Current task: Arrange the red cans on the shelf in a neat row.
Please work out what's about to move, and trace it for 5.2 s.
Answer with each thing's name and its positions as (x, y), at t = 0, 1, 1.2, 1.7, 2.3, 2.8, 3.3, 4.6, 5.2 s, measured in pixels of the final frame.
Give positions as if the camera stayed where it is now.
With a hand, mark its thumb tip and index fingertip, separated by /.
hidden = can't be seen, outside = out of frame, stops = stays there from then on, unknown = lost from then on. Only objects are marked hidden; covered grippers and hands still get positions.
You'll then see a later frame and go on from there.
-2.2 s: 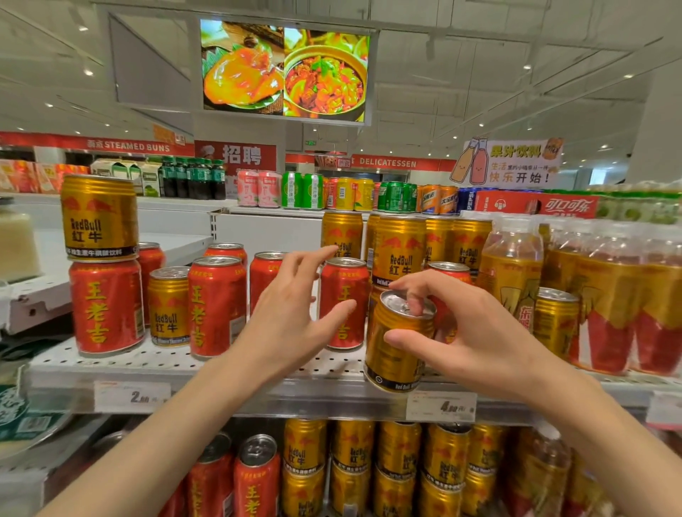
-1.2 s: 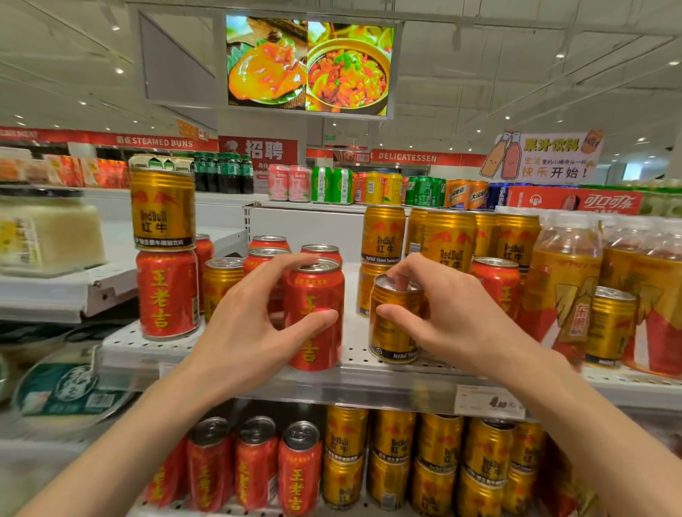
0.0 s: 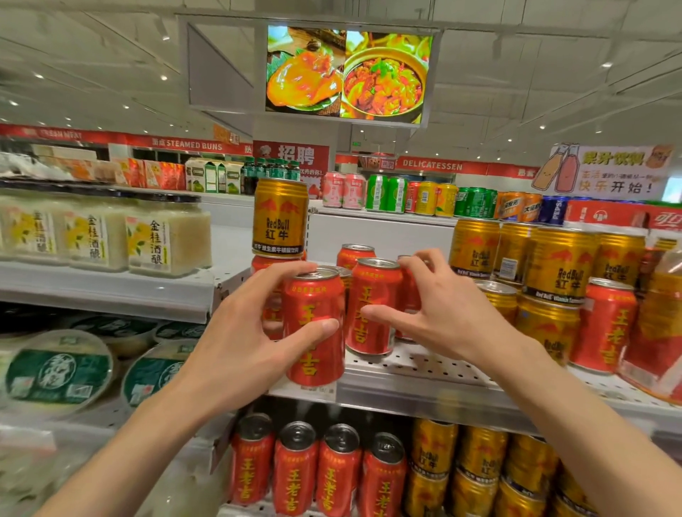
red Wanglaoji can: (313, 327) (306, 319) (305, 316) (281, 318) (280, 319) (350, 309) (351, 294) (375, 296) (375, 296)
red Wanglaoji can: (373, 307) (389, 300) stops
gold Red Bull can: (336, 302) (336, 302) (336, 302) (336, 302) (345, 311) (427, 331) (430, 331) (599, 350) (579, 337)
left hand: (333, 326)/(321, 264) (327, 316)/(314, 257) (324, 313)/(311, 257) (301, 319)/(292, 258) (300, 320)/(289, 259) (377, 305)/(355, 250) (365, 289)/(345, 237) (641, 390)/(596, 325) (624, 378)/(570, 322)
right hand: (364, 308)/(395, 257) (375, 304)/(402, 252) (379, 305)/(404, 254) (334, 289)/(337, 269) (342, 302)/(370, 289) (424, 319)/(447, 300) (424, 314)/(447, 297) (634, 332)/(641, 324) (630, 312)/(623, 281)

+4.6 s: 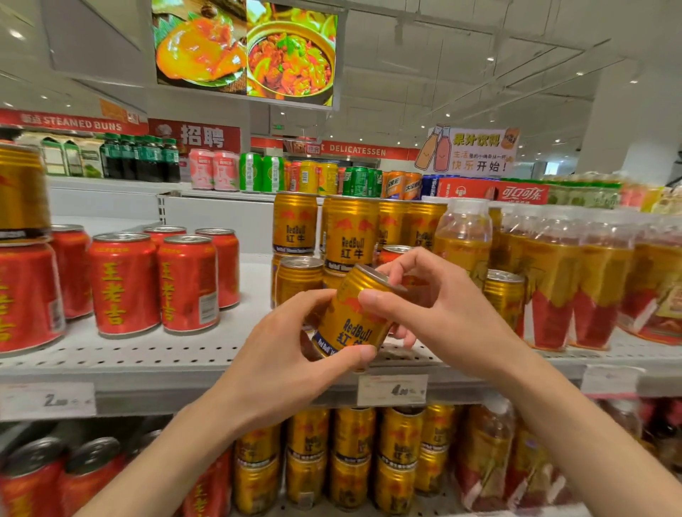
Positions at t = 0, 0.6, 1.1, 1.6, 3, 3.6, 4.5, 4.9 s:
gold Red Bull can: (355, 317) (344, 306) (284, 311) (281, 312) (275, 314) stops
yellow and red drink bottle: (461, 256) (461, 256) (461, 256) (461, 256) (510, 342) (591, 320) (609, 282) (605, 282)
yellow and red drink bottle: (552, 279) (552, 279) (552, 279) (552, 279) (552, 279) (552, 279) (552, 279) (620, 281)
left hand: (374, 353)/(355, 292) (365, 342)/(339, 291) (305, 340)/(272, 289) (308, 339)/(258, 265) (576, 437)/(521, 345) (673, 402)/(601, 311) (614, 320)/(603, 283) (628, 303)/(557, 205)
right hand: (367, 295)/(388, 286) (399, 276)/(399, 246) (389, 280)/(394, 247) (400, 284)/(399, 257) (573, 303)/(568, 278) (669, 272)/(656, 247) (661, 257)/(678, 214) (656, 264)/(676, 224)

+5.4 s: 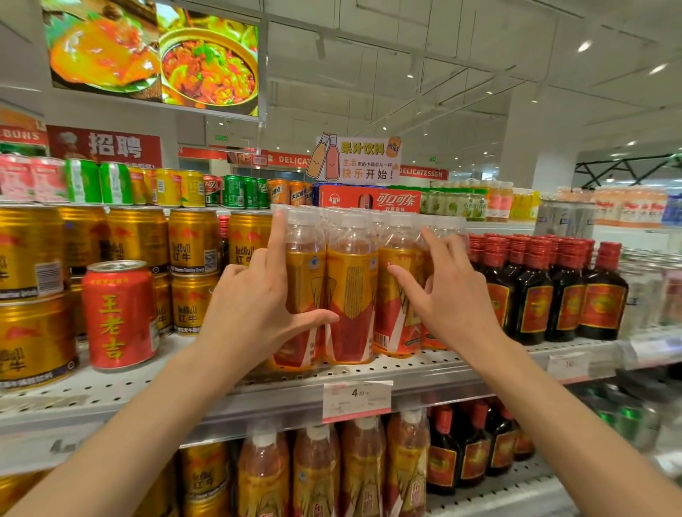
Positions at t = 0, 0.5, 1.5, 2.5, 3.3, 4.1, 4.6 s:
red Wanglaoji can: (120, 314) (120, 314) (120, 314) (120, 314) (120, 314) (118, 316) (159, 327)
gold Red Bull can: (228, 317) (228, 317) (228, 317) (235, 324) (203, 321) stops
yellow and red drink bottle: (298, 290) (295, 291) (336, 291) (345, 286) stops
yellow and red drink bottle: (351, 288) (351, 288) (397, 292) stops
left hand: (343, 317)/(276, 202) (325, 323)/(276, 205) (362, 310)/(321, 205) (246, 308)/(240, 265) (108, 349)/(101, 301) (58, 369)/(50, 316) (135, 399)/(119, 317)
right hand: (394, 265)/(423, 225) (389, 302)/(408, 245) (390, 291)/(425, 240) (342, 301)/(345, 298) (202, 311)/(214, 278) (88, 292)/(134, 284) (166, 289)/(195, 300)

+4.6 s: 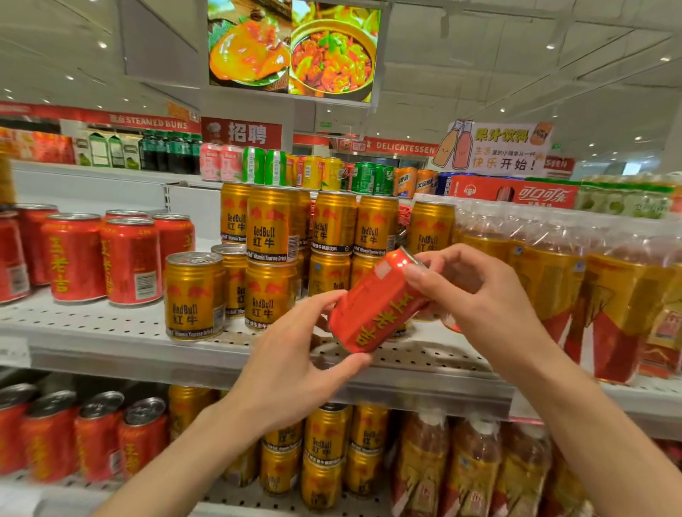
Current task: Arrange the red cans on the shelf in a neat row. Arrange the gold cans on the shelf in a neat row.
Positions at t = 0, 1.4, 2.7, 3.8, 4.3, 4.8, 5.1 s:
gold Red Bull can: (5, 179) (5, 179) (5, 179) (21, 183) (9, 201) (84, 219) (225, 239)
red Wanglaoji can: (378, 302) (54, 262) (67, 273) stops
left hand: (375, 360)/(356, 288) outside/(19, 251) outside outside outside outside (177, 305)/(172, 237)
right hand: (411, 270)/(427, 283) outside/(51, 215) outside/(44, 172) outside outside (24, 207)/(81, 181) (202, 231)/(246, 206)

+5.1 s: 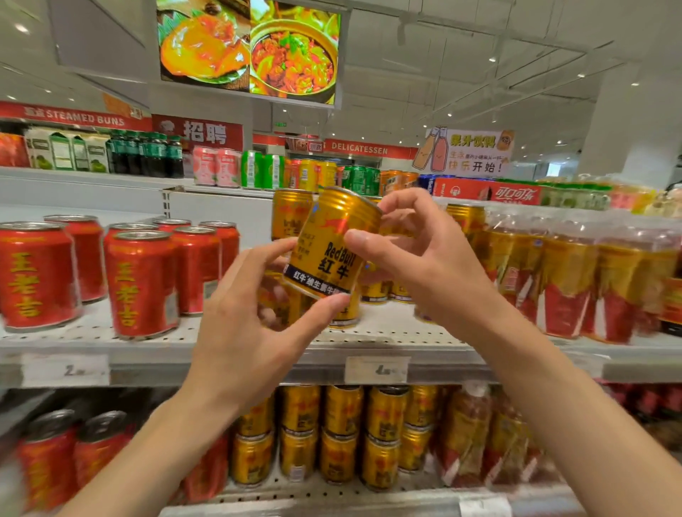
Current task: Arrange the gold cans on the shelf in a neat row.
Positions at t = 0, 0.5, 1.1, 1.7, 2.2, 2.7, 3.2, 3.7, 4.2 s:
gold Red Bull can: (275, 303) (278, 292) (299, 292) (303, 297) (294, 298) stops
gold Red Bull can: (331, 244) (387, 296) (385, 295) (391, 294) (389, 286) stops
left hand: (340, 303)/(305, 243) (343, 304)/(261, 233) (347, 299)/(282, 236) (336, 301)/(287, 240) (231, 367)/(222, 334) (32, 406)/(35, 381) outside (26, 266)/(52, 215) (16, 263)/(50, 219)
right hand: (353, 237)/(377, 214) (386, 290)/(406, 267) (383, 293)/(402, 267) (397, 303)/(414, 260) (323, 389)/(322, 372) (180, 416)/(179, 403) (95, 269)/(146, 229) (90, 252)/(135, 220) (71, 231)/(128, 206)

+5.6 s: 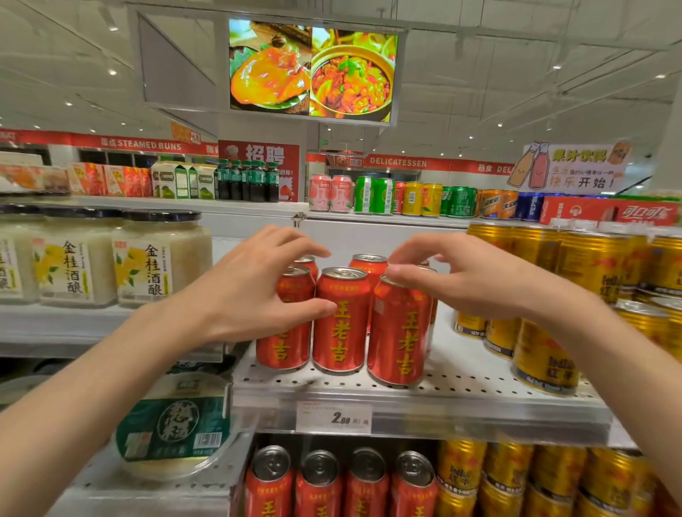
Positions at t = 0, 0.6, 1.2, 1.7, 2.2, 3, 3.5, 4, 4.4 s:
red Wanglaoji can: (429, 318) (427, 310) (449, 315) (454, 322) (456, 326) (447, 325) stops
red Wanglaoji can: (306, 265) (306, 265) (306, 265) (306, 265) (306, 265) (299, 266) (301, 267) (293, 259) (295, 261)
red Wanglaoji can: (369, 269) hidden hidden hidden hidden hidden hidden (360, 265) (339, 264)
left hand: (336, 303)/(332, 251) (418, 315)/(411, 266) (419, 310)/(409, 270) (414, 303)/(407, 262) (413, 302)/(405, 257) (321, 254)/(312, 253) (319, 249)/(312, 246) (337, 265)/(319, 258) (337, 266)/(319, 258)
right hand: (385, 268)/(383, 268) (423, 279)/(413, 262) (443, 277)/(438, 268) (439, 291)/(442, 263) (439, 298)/(434, 267) (344, 265)/(340, 267) (345, 264)/(340, 272) (356, 266)/(362, 259) (343, 264)/(338, 256)

